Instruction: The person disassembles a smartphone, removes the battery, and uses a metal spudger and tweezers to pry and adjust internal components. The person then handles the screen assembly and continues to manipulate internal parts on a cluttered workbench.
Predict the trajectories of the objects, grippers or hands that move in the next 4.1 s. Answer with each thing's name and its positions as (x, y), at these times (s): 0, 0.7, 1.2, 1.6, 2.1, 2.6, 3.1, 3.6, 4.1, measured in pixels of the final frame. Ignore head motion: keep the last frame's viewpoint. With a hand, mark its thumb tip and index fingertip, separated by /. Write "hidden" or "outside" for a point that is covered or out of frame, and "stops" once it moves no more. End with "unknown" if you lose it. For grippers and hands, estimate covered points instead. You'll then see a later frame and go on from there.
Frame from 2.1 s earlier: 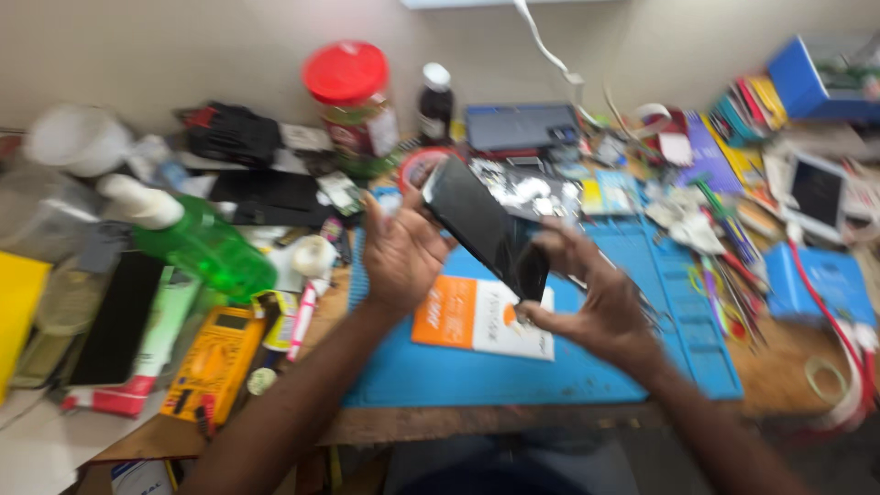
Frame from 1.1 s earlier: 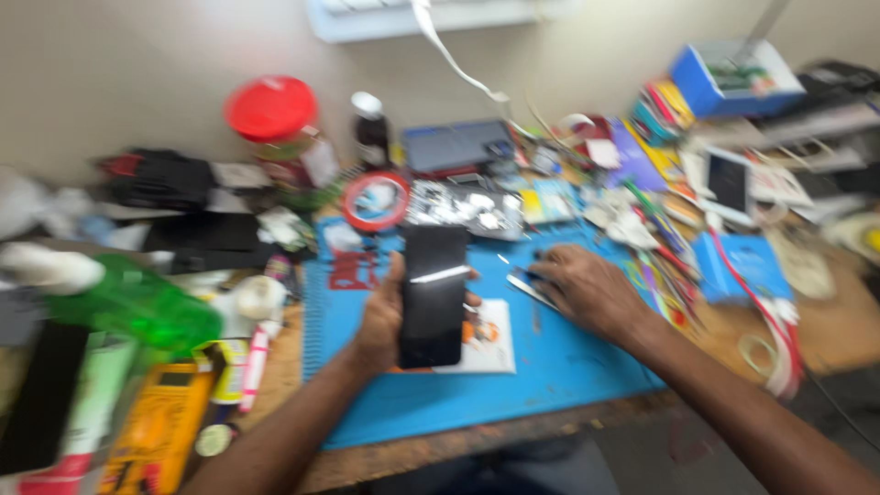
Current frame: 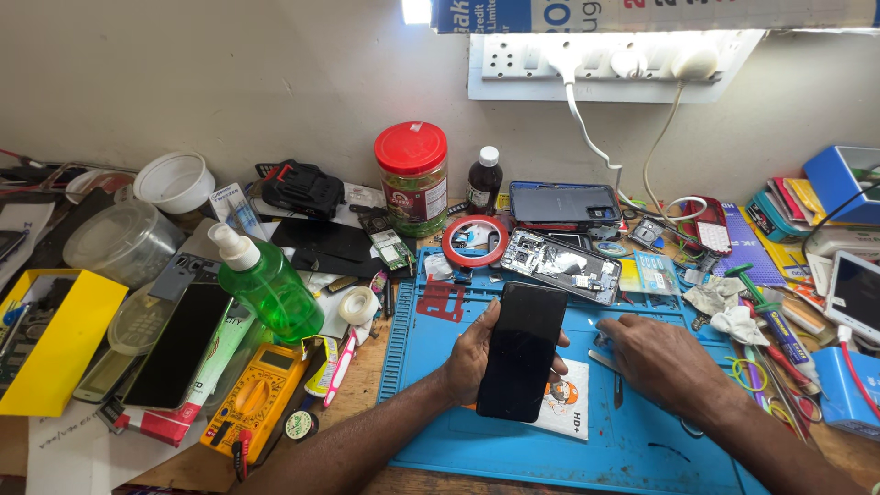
black smartphone with cracked screen: (521, 352) (521, 356) (524, 360) (523, 384) (530, 390) stops
small thin pry blade: hidden hidden hidden (640, 322) (601, 329) (597, 329) stops
left hand: (492, 297)/(558, 314) (491, 305)/(561, 325) (495, 312)/(563, 336) (516, 316)/(576, 331) (526, 326)/(580, 339) (524, 328)/(576, 341) (526, 328)/(578, 344) (526, 329)/(577, 352) (526, 331)/(578, 359)
right hand: (617, 347)/(608, 329) (610, 359)/(599, 330) (626, 351)/(598, 319) (642, 336)/(641, 316) (605, 347)/(608, 334) (600, 347)/(603, 340) stops

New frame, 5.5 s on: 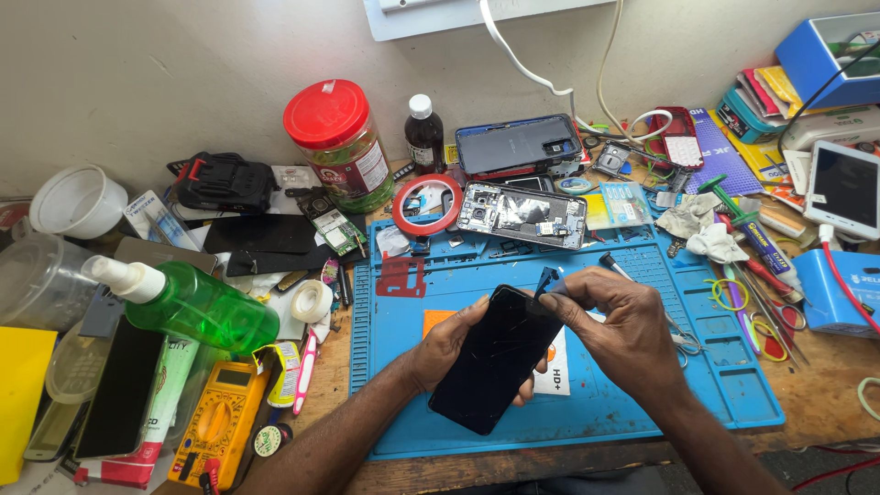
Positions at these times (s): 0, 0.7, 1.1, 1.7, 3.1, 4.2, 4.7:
small thin pry blade: (549, 281) (545, 280) (538, 279) (530, 276) (569, 280) (548, 291) (541, 296)
right hand: (546, 307)/(545, 304) (542, 302)/(539, 303) (538, 300)/(535, 303) (527, 299)/(527, 302) (562, 293)/(568, 274) (550, 303)/(552, 285) (547, 306)/(543, 292)

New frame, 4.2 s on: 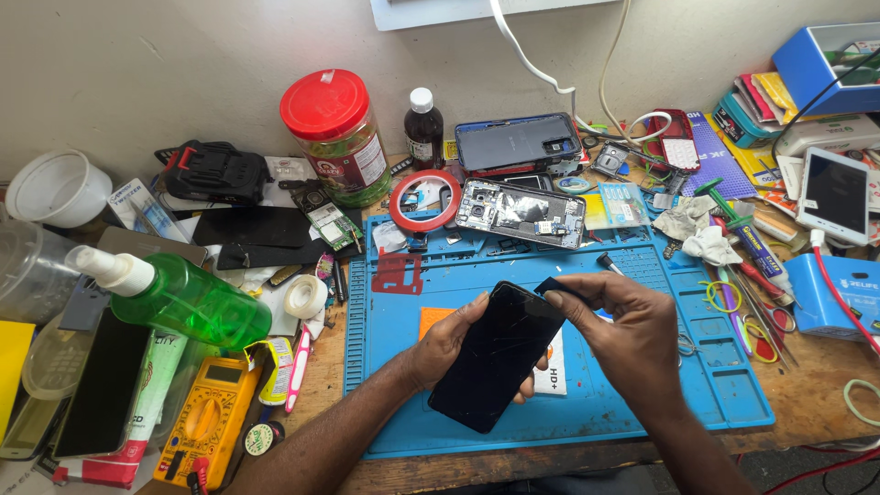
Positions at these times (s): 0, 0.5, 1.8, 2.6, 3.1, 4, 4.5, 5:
black smartphone with cracked screen: (496, 356) (493, 353) (497, 346) (478, 336) (478, 334) (477, 335) (456, 312) (464, 309)
small thin pry blade: (551, 287) (546, 292) (569, 288) (549, 261) (541, 285) (539, 284) (515, 272) (506, 278)
left hand: (478, 293)/(541, 328) (476, 287)/(542, 319) (448, 305)/(522, 301) (435, 317)/(511, 287) (439, 311)/(510, 280) (437, 312)/(510, 279) (387, 262)/(465, 244) (396, 258)/(468, 249)
right hand: (553, 299)/(555, 282) (551, 302)/(548, 288) (579, 305)/(571, 291) (557, 271)/(547, 253) (548, 292)/(542, 281) (545, 294)/(541, 281) (519, 287)/(520, 277) (509, 290)/(508, 293)

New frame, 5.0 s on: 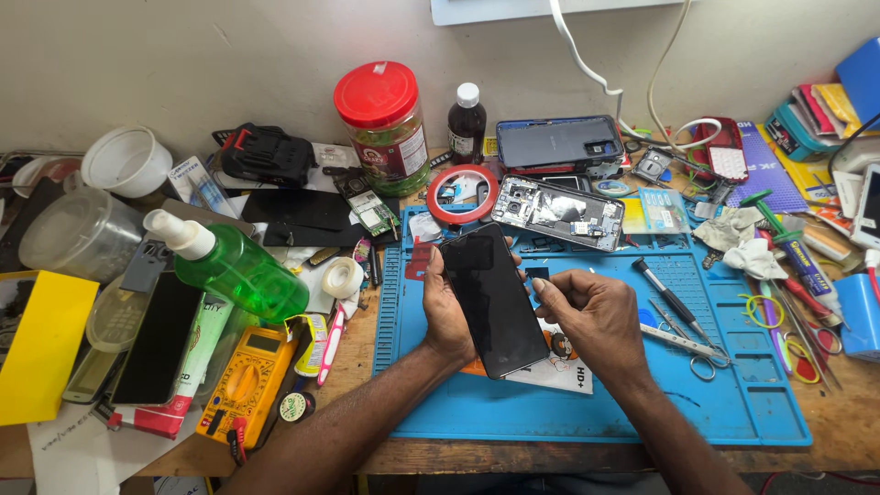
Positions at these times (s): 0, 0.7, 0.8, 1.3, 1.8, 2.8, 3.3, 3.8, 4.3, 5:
black smartphone with cracked screen: (494, 301) (494, 298) (493, 298) (496, 301) (499, 306) (509, 314) (509, 317) (509, 318) (511, 316) (513, 331)
small thin pry blade: (536, 275) (536, 279) (536, 280) (537, 282) (552, 256) hidden hidden hidden (536, 265) (550, 290)
left hand: (431, 247)/(502, 243) (435, 246)/(504, 244) (435, 247)/(502, 243) (439, 250)/(505, 247) (443, 254)/(513, 249) (467, 283)/(544, 269) (472, 290)/(547, 272) (472, 287)/(547, 274) (471, 286)/(545, 272) (481, 309)/(565, 297)
right hand: (539, 286)/(537, 290) (535, 289)/(539, 299) (534, 291)/(539, 303) (533, 294)/(538, 303) (546, 268)/(545, 256) (558, 266)/(553, 248) (556, 273)/(550, 257) (571, 279)/(551, 261) (549, 272)/(530, 262) (556, 300)/(553, 286)

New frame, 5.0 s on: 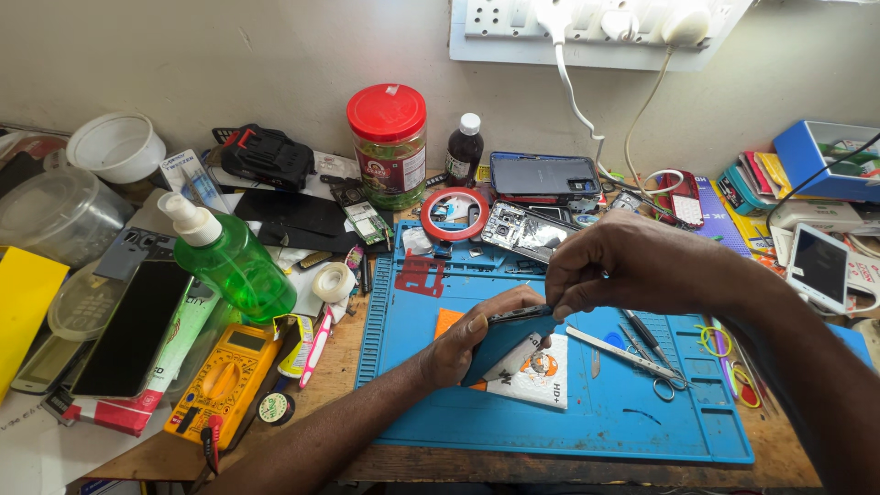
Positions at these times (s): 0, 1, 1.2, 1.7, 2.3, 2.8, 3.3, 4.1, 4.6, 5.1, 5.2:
black smartphone with cracked screen: (507, 345) (495, 324) (489, 304) (483, 294) (495, 293) (496, 291) (495, 298) stops
small thin pry blade: (547, 308) (533, 289) (516, 245) hidden hidden hidden hidden (541, 323) stops
left hand: (483, 320)/(554, 319) (455, 265)/(517, 271) (444, 249)/(505, 257) (436, 242)/(497, 250) (472, 247)/(487, 239) (442, 245)/(489, 235) (487, 248)/(487, 237) (478, 256)/(470, 246) (476, 258)/(469, 250) (479, 269)/(465, 246) (479, 269)/(465, 247)
right hand: (553, 318)/(550, 305) (540, 306)/(534, 287) (534, 248)/(529, 242) (489, 349)/(512, 283) (497, 334)/(513, 265) (509, 298)/(519, 257) (520, 292)/(492, 279) (548, 354)/(544, 335) (547, 347)/(540, 339) stops

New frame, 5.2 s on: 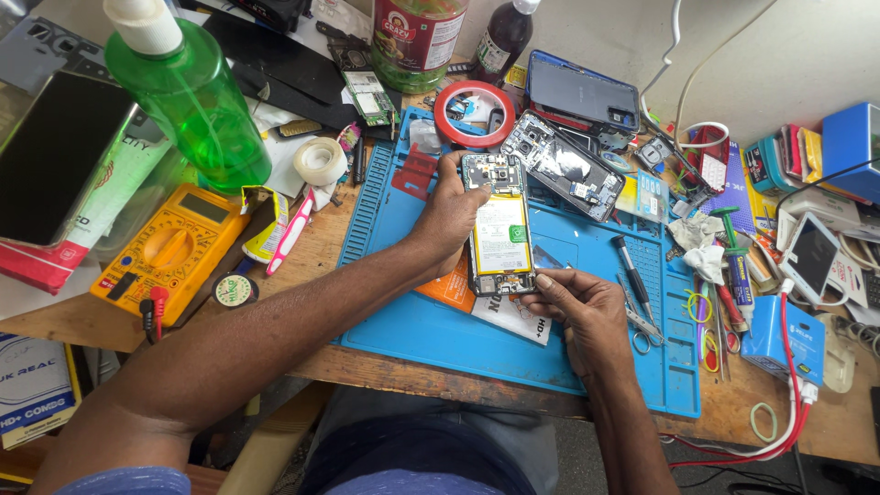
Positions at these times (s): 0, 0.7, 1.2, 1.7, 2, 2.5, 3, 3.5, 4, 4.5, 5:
black smartphone with cracked screen: (498, 226) (497, 231) (504, 253) (490, 291) (500, 287) (492, 305) (475, 297) (489, 303) (480, 302) (478, 303) (475, 310)
long metal tweezers: (639, 322) (639, 322) (639, 322) (639, 322) (639, 322) (639, 322) (639, 322) (639, 322) (625, 301) (699, 318) (655, 330)
orange and white screen protector packet: (484, 300) (484, 300) (484, 300) (484, 300) (484, 300) (531, 292) (512, 301) stops
left hand: (487, 186)/(473, 158) (487, 196)/(475, 153) (503, 210)/(485, 175) (421, 332)/(521, 246) (449, 302)/(533, 238) (487, 338)/(523, 280) (535, 372)/(542, 329) (534, 301)/(566, 311) (498, 258)/(502, 248) (511, 292)/(540, 299) (521, 293)/(528, 298)
right hand: (542, 282)/(534, 274) (546, 297)/(547, 277) (546, 307)/(549, 286) (546, 313)/(546, 286) (553, 319)/(557, 290) (546, 297)/(545, 264) (543, 296)/(542, 266) (623, 299)/(628, 263) (651, 339)/(638, 310) (615, 325)/(640, 311) (570, 322)/(572, 306)

